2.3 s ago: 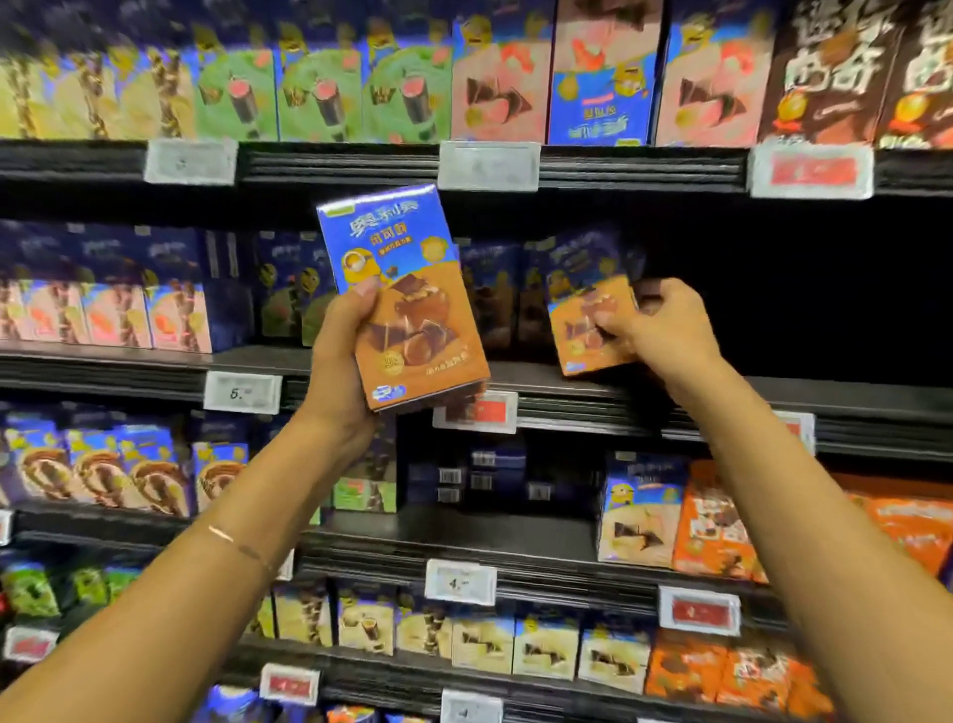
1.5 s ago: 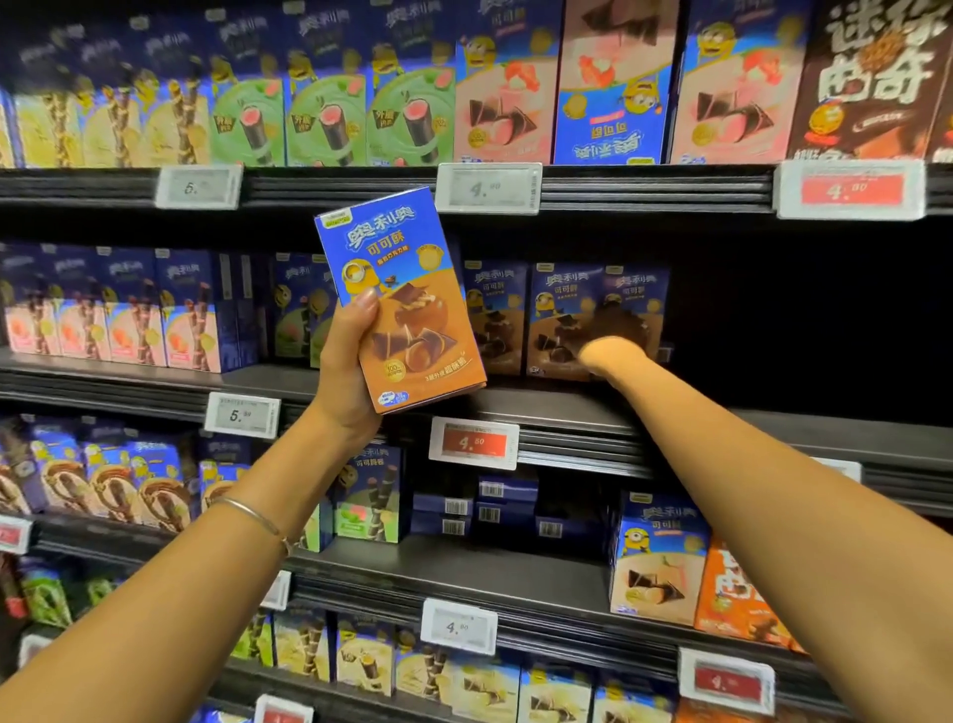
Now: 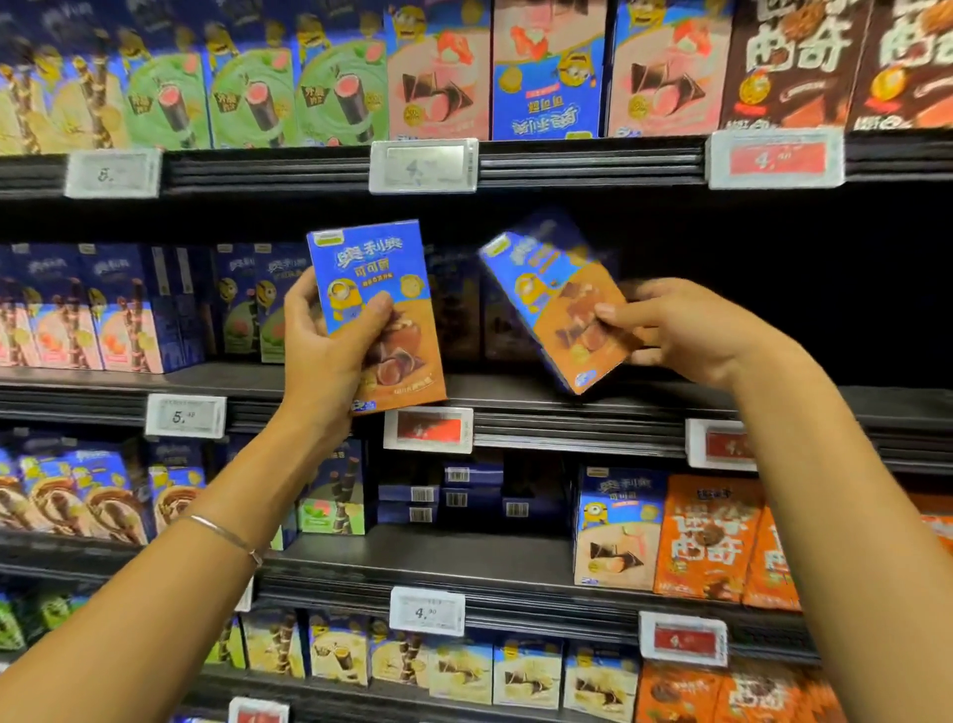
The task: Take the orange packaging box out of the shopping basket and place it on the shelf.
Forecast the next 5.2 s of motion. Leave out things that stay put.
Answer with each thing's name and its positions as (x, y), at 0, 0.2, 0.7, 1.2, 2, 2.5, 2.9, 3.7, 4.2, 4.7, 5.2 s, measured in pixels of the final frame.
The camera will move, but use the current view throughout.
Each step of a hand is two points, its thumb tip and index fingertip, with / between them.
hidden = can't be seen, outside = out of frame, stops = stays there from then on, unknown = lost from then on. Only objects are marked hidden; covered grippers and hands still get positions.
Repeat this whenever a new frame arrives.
orange and blue Oreo box: (560, 304) (620, 307) (594, 304) (588, 303) (592, 295) stops
orange and blue Oreo box: (378, 316) (402, 303) (443, 299) (437, 293) (479, 289) (456, 308) (440, 306) stops
orange and blue Oreo box: hidden hidden hidden hidden (372, 298) (326, 302) (328, 302) (392, 299) (517, 307) (524, 307) (514, 309)
left hand: (389, 306)/(340, 284) (406, 287)/(359, 270) (447, 277)/(399, 278) (441, 267)/(400, 273) (341, 269)/(320, 270) (289, 272)/(278, 273) (291, 273)/(282, 275) (359, 270)/(353, 278) (467, 310)/(429, 270) (454, 322)/(446, 230) (441, 322)/(444, 229)
right hand: (591, 319)/(585, 312) (632, 341)/(644, 341) (611, 335)/(624, 314) (605, 333)/(629, 303) (480, 300)/(503, 301) (471, 329)/(484, 340) (469, 332)/(474, 346) (423, 298)/(447, 294) (540, 318)/(553, 313) (552, 325)/(564, 335) (521, 341)/(549, 345)

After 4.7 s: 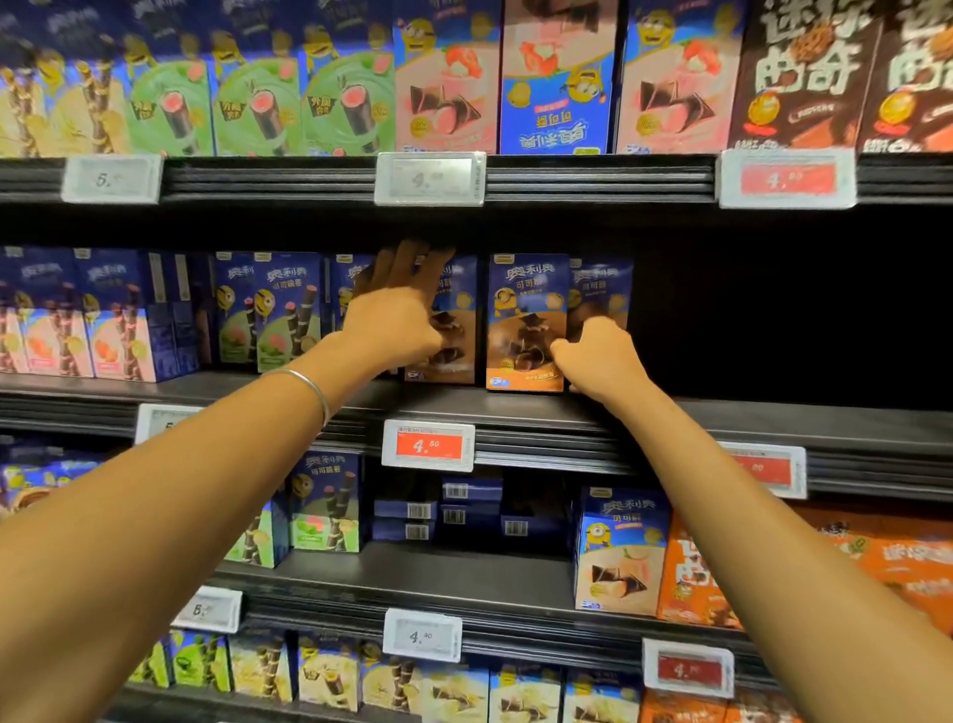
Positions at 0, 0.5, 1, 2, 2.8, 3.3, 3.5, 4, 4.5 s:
orange and blue Oreo box: (527, 322) (517, 323) (521, 321) (497, 329) hidden hidden hidden hidden hidden
left hand: (455, 335)/(449, 242) (443, 335)/(447, 241) (444, 340)/(449, 242) (379, 343)/(339, 284) outside outside outside outside outside
right hand: (555, 341)/(567, 350) (523, 356)/(551, 360) (537, 354)/(553, 353) (542, 383)/(559, 359) outside outside outside outside outside

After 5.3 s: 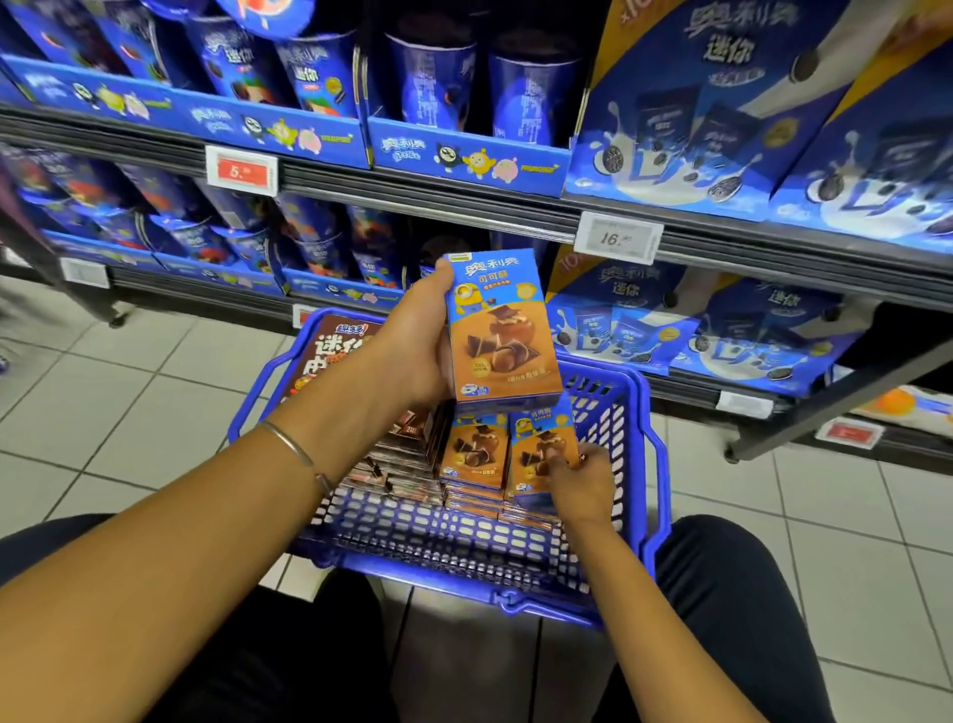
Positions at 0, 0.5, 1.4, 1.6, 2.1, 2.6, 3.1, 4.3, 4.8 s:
orange and blue Oreo box: (500, 328) (479, 308) (451, 301) (444, 307) (436, 290) (447, 286) (454, 283) (463, 285) (437, 244)
orange and blue Oreo box: (541, 452) (601, 296) (514, 303) (510, 308) (499, 294) (483, 304) (472, 306) (482, 306) (451, 253)
orange and blue Oreo box: (475, 446) (475, 446) (475, 446) (479, 442) (516, 431) (562, 299) (540, 285) (549, 302) (517, 246)
orange and blue Oreo box: hidden (517, 463) (517, 463) (517, 463) (517, 463) (517, 463) (517, 463) (536, 456) (625, 349)
left hand: (455, 263)/(507, 308) (436, 229)/(478, 273) (526, 282)/(496, 277) (519, 288)/(491, 283) (506, 252)/(495, 269) (508, 250)/(500, 277) (495, 222)/(463, 280) (545, 296)/(462, 258) (513, 234)/(459, 221)
right hand: (554, 449)/(565, 455) (620, 320)/(602, 329) (518, 417)/(524, 441) (472, 455)/(489, 474) (536, 450)/(544, 436) (589, 354)/(581, 333) (553, 339)/(554, 318) (530, 480)/(561, 474) (608, 386)/(614, 367)

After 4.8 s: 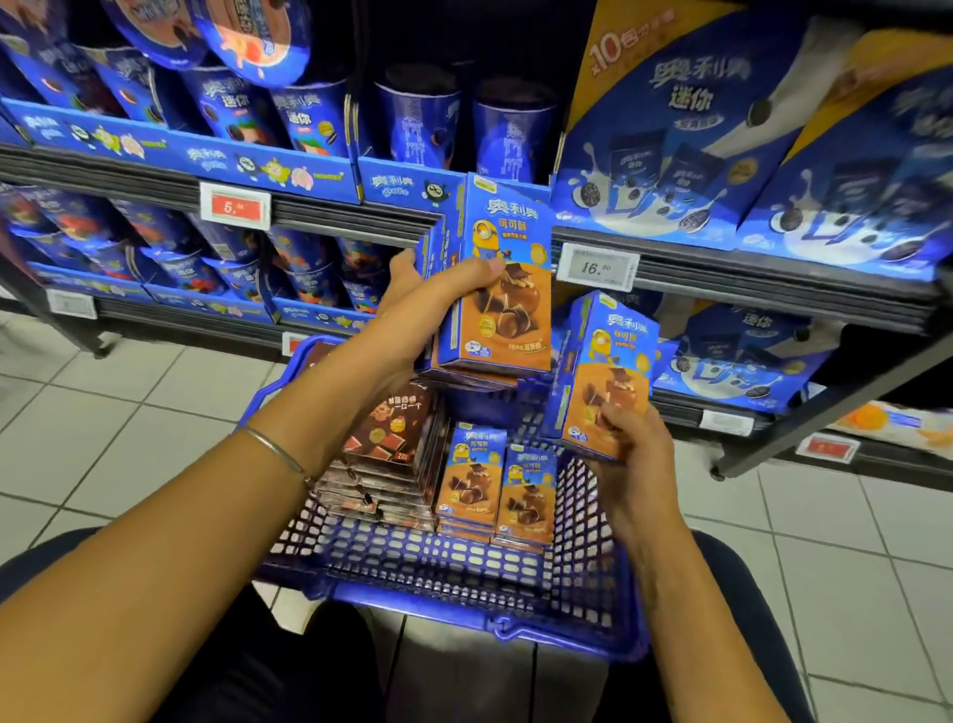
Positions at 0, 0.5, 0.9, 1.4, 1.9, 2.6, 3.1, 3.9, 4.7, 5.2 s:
orange and blue Oreo box: (426, 276) (442, 264) hidden hidden hidden hidden hidden hidden hidden hidden
orange and blue Oreo box: (439, 283) (456, 271) hidden hidden hidden hidden hidden hidden hidden hidden
orange and blue Oreo box: (502, 276) (485, 281) (453, 293) hidden hidden hidden hidden hidden hidden hidden
orange and blue Oreo box: (605, 376) (556, 245) (513, 213) hidden hidden hidden hidden hidden hidden hidden
left hand: (498, 267)/(447, 254) (507, 263)/(472, 256) (468, 240)/(429, 272) unknown
right hand: (592, 408)/(598, 390) (561, 297)/(550, 276) (514, 290)/(512, 280) unknown

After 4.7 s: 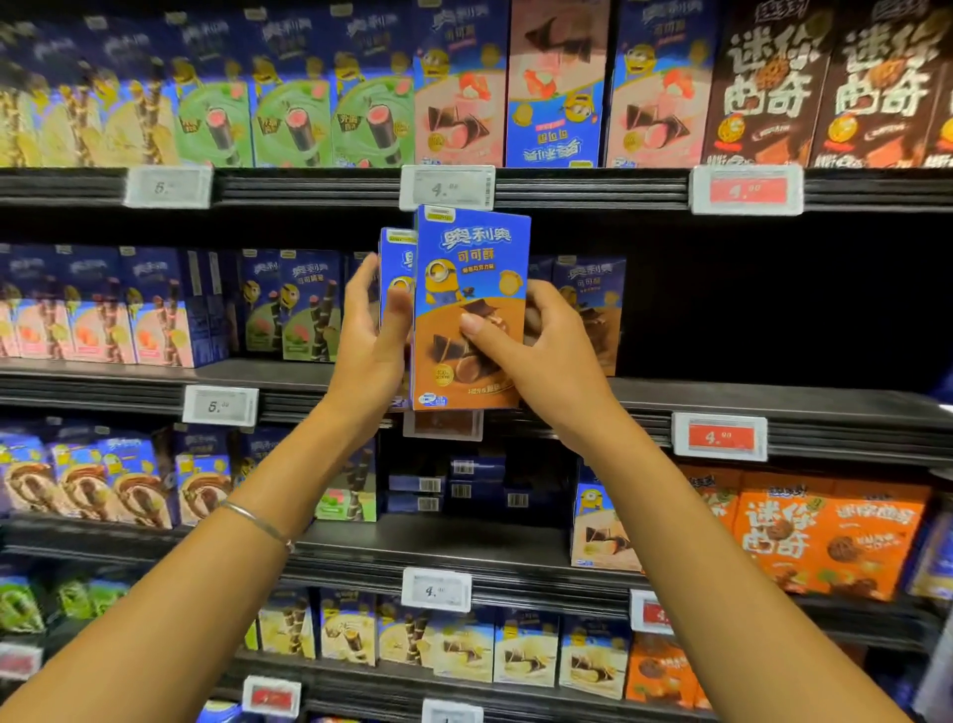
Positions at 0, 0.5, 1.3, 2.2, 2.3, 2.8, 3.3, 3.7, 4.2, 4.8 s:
orange and blue Oreo box: hidden hidden hidden hidden (380, 309) (395, 317) (400, 318) (413, 320) (495, 311) (612, 321)
orange and blue Oreo box: (396, 313) (350, 311) (364, 321) (425, 318) (437, 319) (541, 320) (525, 318) (514, 316) stops
orange and blue Oreo box: (469, 307) (488, 327) (438, 315) (418, 315) (415, 315) (396, 314) stops
left hand: (416, 281)/(390, 257) (315, 275)/(295, 260) (326, 280)/(306, 266) (378, 274)/(372, 266) (372, 269)/(381, 270) (363, 293)/(349, 265) (370, 295)/(355, 268) (384, 294)/(369, 269) (469, 287)/(453, 267) (481, 328)/(388, 293)
right hand: (463, 317)/(491, 291) (496, 325)/(528, 309) (444, 323)/(475, 325) (436, 317)/(444, 328) (448, 315)/(455, 329) (557, 315)/(565, 323) (538, 318)/(551, 333) (526, 321)/(550, 327) (496, 318)/(519, 308) (618, 326)/(641, 319)

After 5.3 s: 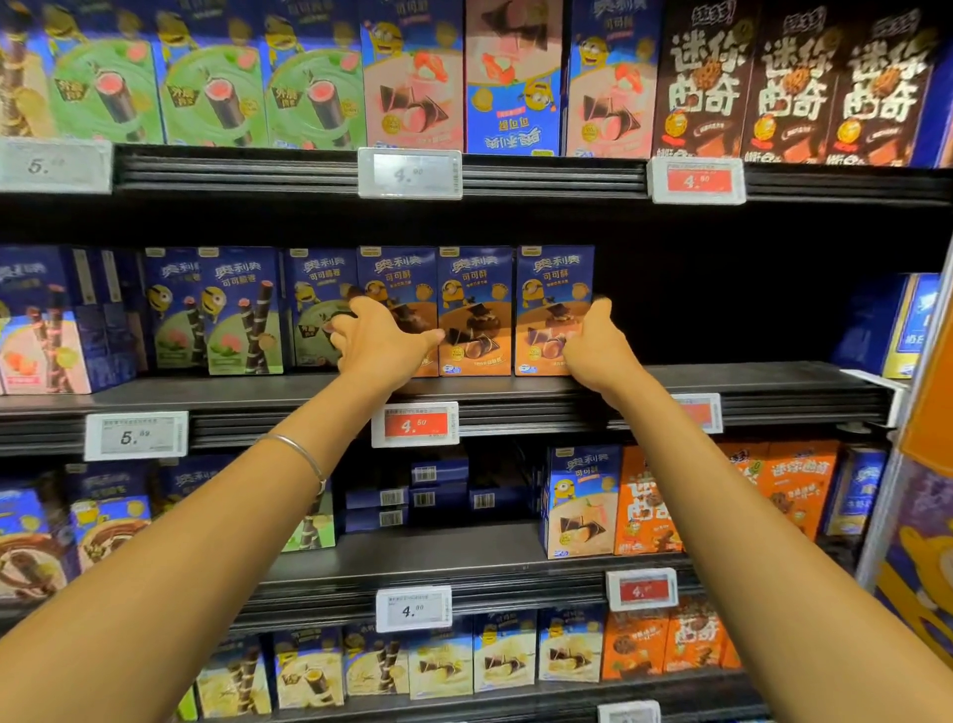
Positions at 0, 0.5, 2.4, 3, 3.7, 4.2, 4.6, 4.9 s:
left hand: (439, 330)/(360, 307) (441, 332)/(358, 308) outside outside outside outside outside outside
right hand: (572, 344)/(587, 313) (566, 342)/(573, 327) outside outside outside outside outside outside

